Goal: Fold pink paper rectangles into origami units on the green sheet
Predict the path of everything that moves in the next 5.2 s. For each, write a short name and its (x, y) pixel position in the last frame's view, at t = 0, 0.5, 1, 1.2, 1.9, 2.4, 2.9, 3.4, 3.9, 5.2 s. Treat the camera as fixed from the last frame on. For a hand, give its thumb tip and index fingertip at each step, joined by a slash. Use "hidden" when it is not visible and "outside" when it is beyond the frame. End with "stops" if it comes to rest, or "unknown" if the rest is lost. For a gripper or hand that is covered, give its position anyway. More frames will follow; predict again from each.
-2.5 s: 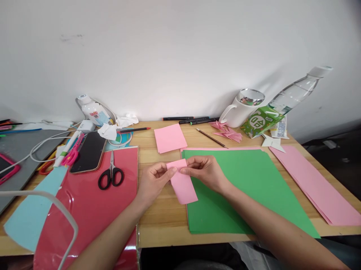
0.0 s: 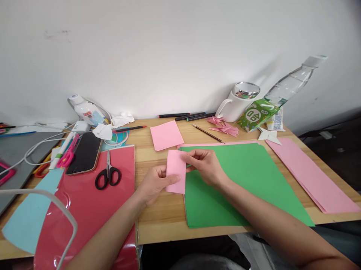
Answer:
pink square paper sheet: (177, 171) (176, 171) (176, 171) (176, 171) (176, 171) (177, 170) (184, 176) (196, 179) (195, 177) (192, 177)
left hand: (183, 178)/(183, 172) (183, 178)/(182, 175) (183, 178)/(182, 176) (183, 178)/(183, 175) (183, 179)/(182, 175) (186, 179)/(183, 173) (187, 185)/(181, 173) (193, 189)/(198, 194) (193, 187)/(196, 192) (194, 190)/(195, 194)
right hand: (181, 156)/(184, 161) (181, 155)/(184, 160) (180, 156)/(184, 160) (181, 155)/(184, 160) (181, 155)/(184, 160) (181, 155)/(184, 159) (192, 165)/(195, 167) (207, 175)/(209, 179) (204, 176)/(200, 172) (197, 181)/(187, 172)

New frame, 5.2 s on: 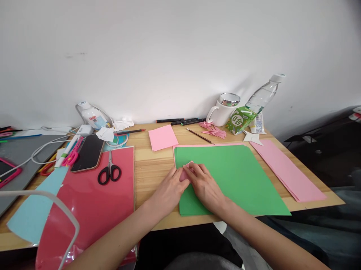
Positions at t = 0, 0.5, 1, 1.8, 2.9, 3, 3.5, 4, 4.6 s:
pink square paper sheet: (185, 173) (185, 173) (190, 172) (185, 179) (185, 179) (184, 178) (169, 164) (153, 152) (157, 157)
left hand: (187, 183)/(188, 188) (184, 185)/(194, 180) (182, 188)/(189, 177) (172, 190)/(186, 179) (167, 176)/(167, 181) (165, 167)/(165, 172) (168, 159)/(164, 167) (150, 147)/(151, 151) (154, 152)/(154, 149)
right hand: (190, 177)/(181, 169) (190, 174)/(182, 169) (205, 164)/(196, 157) (183, 169)/(184, 167) (184, 173)/(185, 170) (183, 172)/(184, 169) (168, 159)/(172, 161) (175, 147)/(176, 150) (170, 165)/(166, 156)

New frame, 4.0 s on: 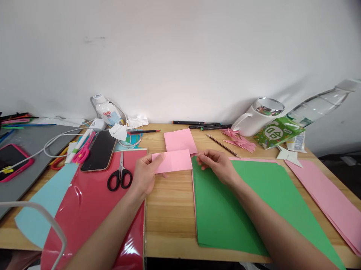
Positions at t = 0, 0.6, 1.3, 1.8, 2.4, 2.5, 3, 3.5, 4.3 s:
pink square paper sheet: (172, 161) (177, 168) (178, 164) (181, 167) (177, 154) (180, 157) (218, 179) (203, 189) (192, 179)
left hand: (170, 156)/(169, 159) (173, 162)/(172, 157) (186, 177)/(173, 145) (179, 163)/(179, 162) (177, 161)/(174, 148) (178, 162)/(178, 153) (205, 225)/(210, 190) (190, 222)/(199, 205) (197, 221)/(199, 206)
right hand: (197, 158)/(197, 160) (194, 181)/(188, 170) (195, 166)/(191, 168) (200, 156)/(204, 160) (195, 169)/(186, 168) (196, 172)/(189, 174) (228, 205)/(216, 198) (206, 209)/(203, 208) (202, 188)/(208, 194)

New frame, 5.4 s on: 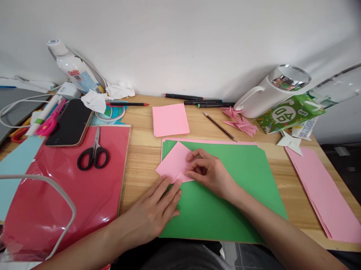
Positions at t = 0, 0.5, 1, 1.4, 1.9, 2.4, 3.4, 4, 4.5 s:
pink square paper sheet: (176, 164) (177, 165) (177, 162) (179, 162) (179, 161) (178, 162) (181, 164) (188, 166) (189, 162)
left hand: (178, 211)/(181, 193) (179, 211)/(182, 192) (185, 213)/(183, 182) (184, 213)/(188, 180) (185, 214)/(188, 180) (182, 220)/(187, 181) (173, 203)/(178, 187) (179, 185)/(183, 184) (176, 179)/(179, 168)
right hand: (186, 172)/(189, 175) (185, 172)/(189, 174) (190, 174)/(186, 171) (199, 178)/(201, 180) (194, 177)/(195, 179) (194, 181)/(193, 183) (196, 176)/(201, 178) (208, 152)/(203, 151) (210, 166)/(194, 169)

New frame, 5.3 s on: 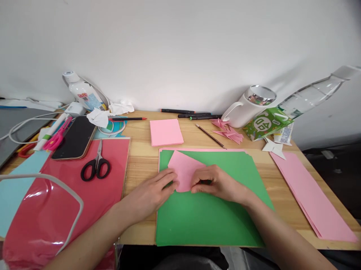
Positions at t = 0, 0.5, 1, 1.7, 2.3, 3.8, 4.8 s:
left hand: (173, 191)/(180, 185) (174, 199)/(179, 195) (177, 200)/(184, 194) (178, 201)/(183, 194) (173, 204)/(182, 197) (178, 205)/(183, 196) (179, 202)/(187, 197)
right hand: (190, 191)/(193, 193) (188, 184)/(192, 184) (186, 181)/(190, 182) (188, 179)/(194, 180) stops

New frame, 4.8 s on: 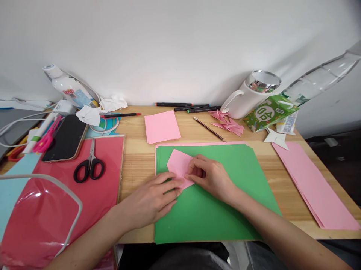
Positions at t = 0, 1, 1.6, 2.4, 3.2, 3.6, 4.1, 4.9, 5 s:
left hand: (177, 200)/(185, 194) (178, 198)/(182, 195) (178, 199)/(181, 196) (177, 196)/(185, 192) (168, 189)/(177, 182) (167, 181)/(174, 173) (167, 184)/(176, 175) (170, 196)/(176, 191) (169, 196)/(176, 190)
right hand: (187, 176)/(191, 176) (195, 182)/(199, 189) (191, 178)/(197, 184) (197, 180)/(203, 188) (197, 165)/(191, 168) (203, 205)/(186, 192) (190, 187)/(186, 186) (188, 179)/(187, 177) (188, 179)/(187, 176)

